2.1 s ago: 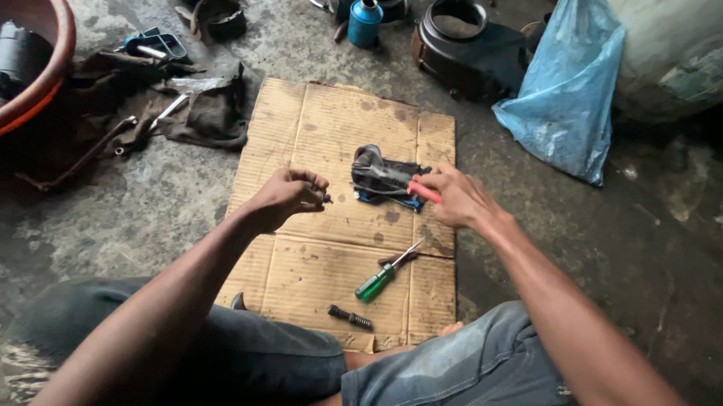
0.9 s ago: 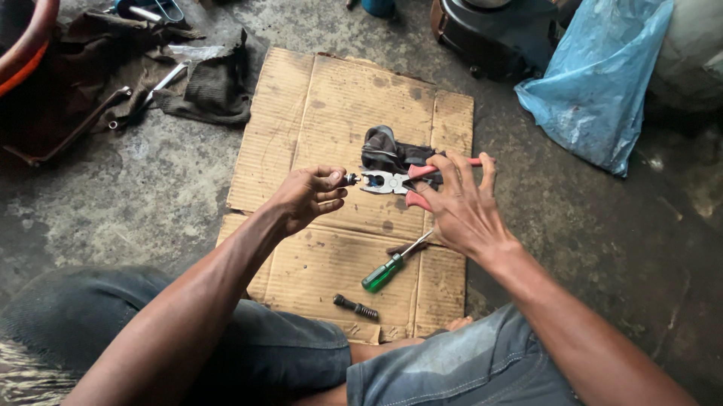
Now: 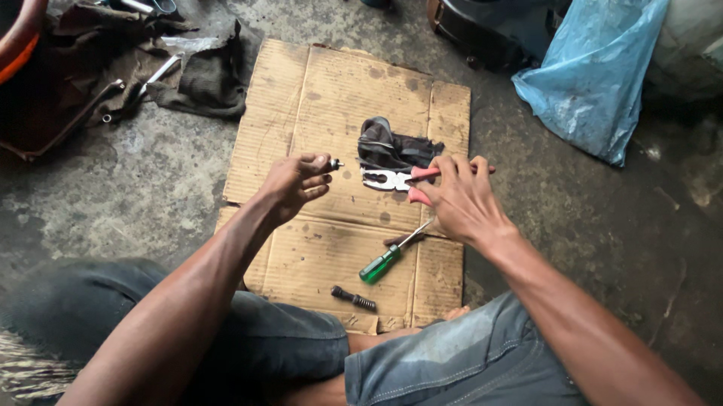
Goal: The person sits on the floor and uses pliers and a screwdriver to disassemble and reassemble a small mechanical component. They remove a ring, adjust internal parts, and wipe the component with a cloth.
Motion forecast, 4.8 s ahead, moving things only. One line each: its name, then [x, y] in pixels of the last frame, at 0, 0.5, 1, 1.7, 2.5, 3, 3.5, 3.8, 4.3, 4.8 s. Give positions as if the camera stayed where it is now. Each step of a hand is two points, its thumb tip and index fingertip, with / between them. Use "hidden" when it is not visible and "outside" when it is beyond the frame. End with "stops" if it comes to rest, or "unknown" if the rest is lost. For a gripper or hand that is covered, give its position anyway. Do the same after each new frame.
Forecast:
red-handled pliers: [413, 183] [425, 190] [408, 190] [406, 190] [417, 185] [407, 187] [410, 190] [408, 194] [408, 203] [423, 215]
small metal piston: [328, 167] [330, 170] [340, 185] [342, 186] [338, 181] [343, 184] [343, 179] [341, 180] [335, 180] [331, 178]
black rubber cup seal: [336, 164] [338, 168] [346, 187] [348, 189] [343, 182] [349, 186] [350, 182] [349, 184] [354, 201] [376, 215]
left hand: [322, 159]/[328, 160] [323, 165]/[327, 164] [339, 177]/[345, 178] [340, 181]/[347, 175] [334, 176]/[341, 166] [341, 176]/[347, 170] [345, 171]/[348, 169] [339, 172]/[342, 170] [331, 177]/[342, 174] [323, 176]/[331, 164]
right hand: [417, 198]/[417, 185] [429, 202]/[431, 193] [420, 201]/[412, 193] [419, 195]/[418, 190] [426, 198]/[429, 184] [427, 196]/[421, 189] [418, 201]/[420, 197] [419, 206]/[422, 201] [410, 217]/[424, 211] [421, 223]/[421, 211]

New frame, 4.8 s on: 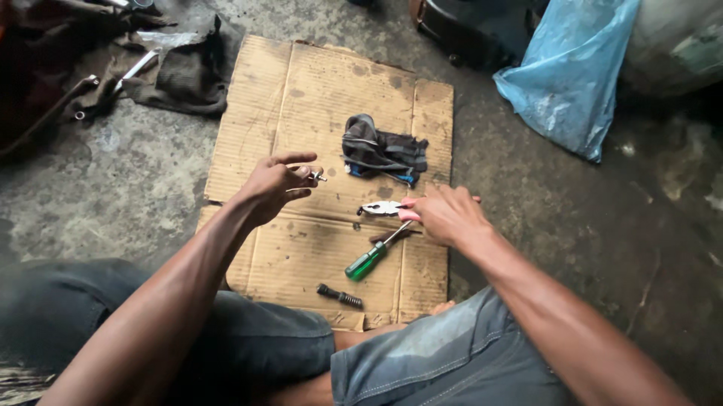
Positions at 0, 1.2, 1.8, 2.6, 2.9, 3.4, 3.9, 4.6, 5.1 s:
red-handled pliers: [407, 210] [384, 182] [386, 183] [386, 182] [385, 181] [385, 182] [395, 181] [385, 182] [386, 184]
small metal piston: [314, 175] [331, 175] [332, 176] [332, 176] [332, 175] [332, 174] [323, 174] [334, 177] [329, 178]
left hand: [306, 173]/[314, 160] [320, 171]/[323, 174] [322, 172]/[325, 174] [323, 172]/[326, 175] [322, 171]/[325, 174] [322, 171]/[325, 174] [315, 170]/[318, 172] [325, 172]/[325, 174] [320, 175]/[324, 173]
right hand: [405, 218]/[404, 206] [405, 196]/[403, 186] [396, 198]/[393, 182] [410, 202]/[395, 181] [402, 199]/[393, 181] [401, 200]/[392, 185] [422, 207]/[400, 184] [409, 206]/[387, 182] [395, 199]/[390, 189]

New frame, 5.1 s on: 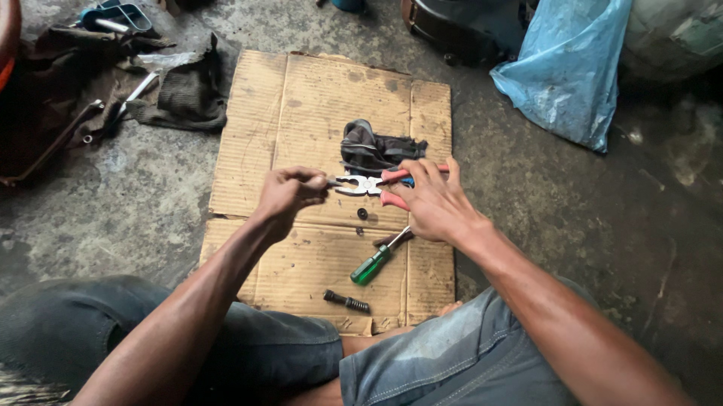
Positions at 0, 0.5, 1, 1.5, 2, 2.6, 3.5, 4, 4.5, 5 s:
red-handled pliers: [385, 186] [400, 201] stops
small metal piston: [330, 183] [333, 189] [343, 191] [355, 196] [357, 195] [359, 195] [355, 199] [336, 185] [337, 198] [320, 185]
thin metal washer: hidden [335, 189] [346, 191] [360, 196] [363, 195] [365, 195] [361, 199] [365, 213] [369, 225] [369, 225]
left hand: [321, 180]/[325, 179] [325, 185]/[328, 183] [334, 187]/[338, 185] [346, 193]/[350, 188] [347, 192]/[352, 187] [349, 194]/[351, 188] [347, 192]/[349, 190] [329, 176]/[346, 185] [340, 191]/[352, 184] [323, 184]/[332, 182]
right hand: [396, 201]/[390, 191] [411, 223]/[397, 196] [366, 204]/[381, 182] [360, 202]/[379, 176] [363, 200]/[379, 178] [363, 201]/[377, 180] [358, 206]/[361, 186] [379, 223]/[373, 206] [381, 202]/[379, 187] [398, 230]/[395, 214]

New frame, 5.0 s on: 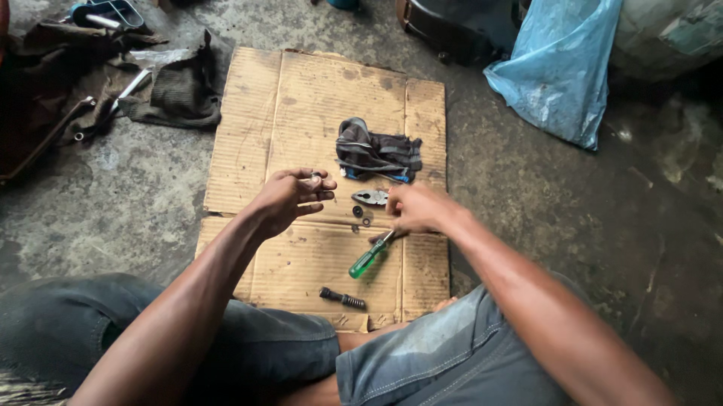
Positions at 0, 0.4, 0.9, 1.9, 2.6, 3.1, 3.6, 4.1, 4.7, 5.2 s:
green-handled screwdriver: [377, 248] [369, 244] [390, 152] [365, 191] [366, 195] [366, 192] [368, 193] [368, 194] [367, 200] [360, 198]
left hand: [318, 179]/[327, 177] [323, 180]/[337, 176] [321, 172]/[339, 176] [304, 173]/[324, 174] [311, 177]/[325, 180] [310, 174]/[324, 179] [308, 174]/[323, 178] [314, 178]/[317, 184] [311, 183]/[324, 188] [304, 169]/[317, 175]
right hand: [392, 225]/[390, 210] [374, 252]/[366, 242] [391, 154]/[387, 142] [370, 199]/[365, 189] [372, 200]/[367, 191] [371, 197]/[365, 190] [372, 195]/[366, 188] [376, 200]/[369, 192] [361, 203]/[359, 198] [352, 196]/[346, 186]

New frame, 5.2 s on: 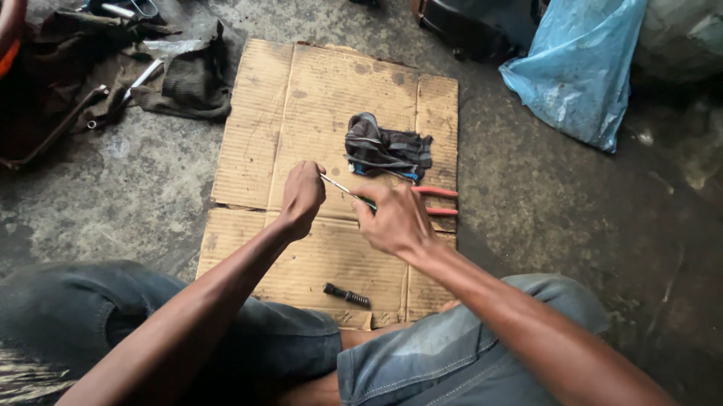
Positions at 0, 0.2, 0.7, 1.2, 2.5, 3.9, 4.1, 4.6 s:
green-handled screwdriver: [364, 202] [346, 197] [372, 197] [342, 202] [347, 209] [336, 203] [348, 200] [349, 201]
left hand: [308, 169]/[322, 175] [307, 163]/[317, 163] [320, 175]/[322, 188] [295, 164]/[310, 170] [305, 175]/[317, 185] [296, 168]/[308, 185] stops
right hand: [357, 198]/[350, 188] [341, 199]/[340, 189] [365, 197]/[358, 185] [335, 202]/[333, 191] [345, 212]/[341, 204] [334, 212]/[331, 195] [341, 198]/[335, 187] [341, 200]/[338, 189]

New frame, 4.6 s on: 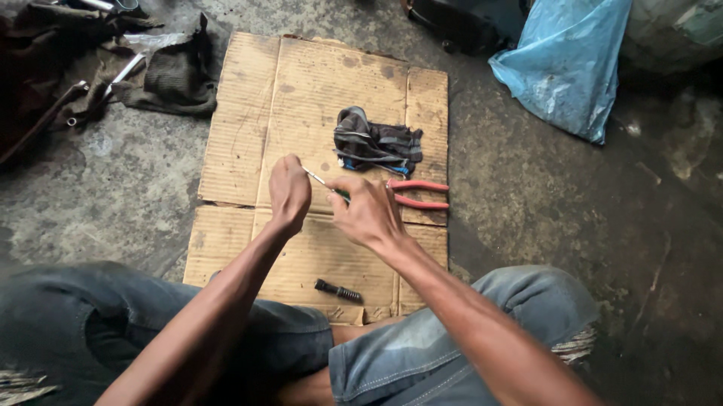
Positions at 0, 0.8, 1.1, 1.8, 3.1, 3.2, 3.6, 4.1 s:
green-handled screwdriver: [339, 193] [327, 202] [325, 199] [330, 192] [345, 178] [347, 180] [364, 194] [379, 203]
small metal piston: hidden [301, 168] [297, 167] [302, 164] [326, 164] [330, 165] [340, 186] [327, 187]
black rubber ring: hidden hidden hidden [301, 161] [327, 161] [331, 163] [342, 183] [327, 181]
left hand: [288, 157]/[299, 174] [290, 160]/[304, 173] [287, 159]/[303, 171] [286, 150]/[300, 171] [319, 158]/[327, 184] [321, 162]/[327, 189] [342, 180]/[334, 208] [321, 181]/[327, 206]
right hand: [330, 192]/[327, 181] [321, 203]/[321, 186] [320, 207]/[319, 185] [327, 206]/[322, 173] [337, 183]/[338, 163] [341, 185]/[341, 168] [360, 202]/[353, 191] [371, 210]/[370, 197]

